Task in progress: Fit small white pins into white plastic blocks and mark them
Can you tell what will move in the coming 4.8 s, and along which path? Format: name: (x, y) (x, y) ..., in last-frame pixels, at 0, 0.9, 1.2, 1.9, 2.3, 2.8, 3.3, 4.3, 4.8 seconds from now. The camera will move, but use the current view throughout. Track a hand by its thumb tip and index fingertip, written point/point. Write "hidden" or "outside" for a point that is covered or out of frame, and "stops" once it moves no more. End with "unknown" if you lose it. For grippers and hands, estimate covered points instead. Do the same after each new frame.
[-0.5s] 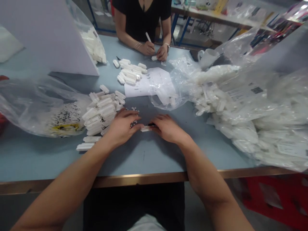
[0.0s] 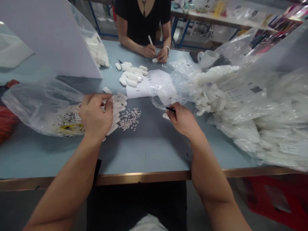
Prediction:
black pen-like tool: (171, 110) (162, 120) (160, 120) (163, 119) (165, 120) (165, 120) (165, 120) hidden hidden
white plastic block: hidden (117, 101) (102, 95) (122, 98) hidden hidden hidden (150, 122) (152, 123)
small clear plastic bag: (171, 89) (171, 89) (171, 89) (171, 89) (178, 87) (178, 87) (176, 88) (170, 89) (170, 89)
left hand: (109, 100)/(110, 96) (119, 104)/(116, 99) (102, 99)/(101, 95) (125, 107)/(127, 101) (165, 102)/(170, 102) (171, 106)/(176, 98) unknown
right hand: (169, 112)/(170, 109) (154, 122)/(154, 116) (154, 120)/(155, 116) (166, 120)/(166, 118) (175, 113)/(175, 113) (178, 113)/(174, 109) (177, 113)/(174, 110) (160, 117)/(155, 109) (156, 127)/(154, 123)

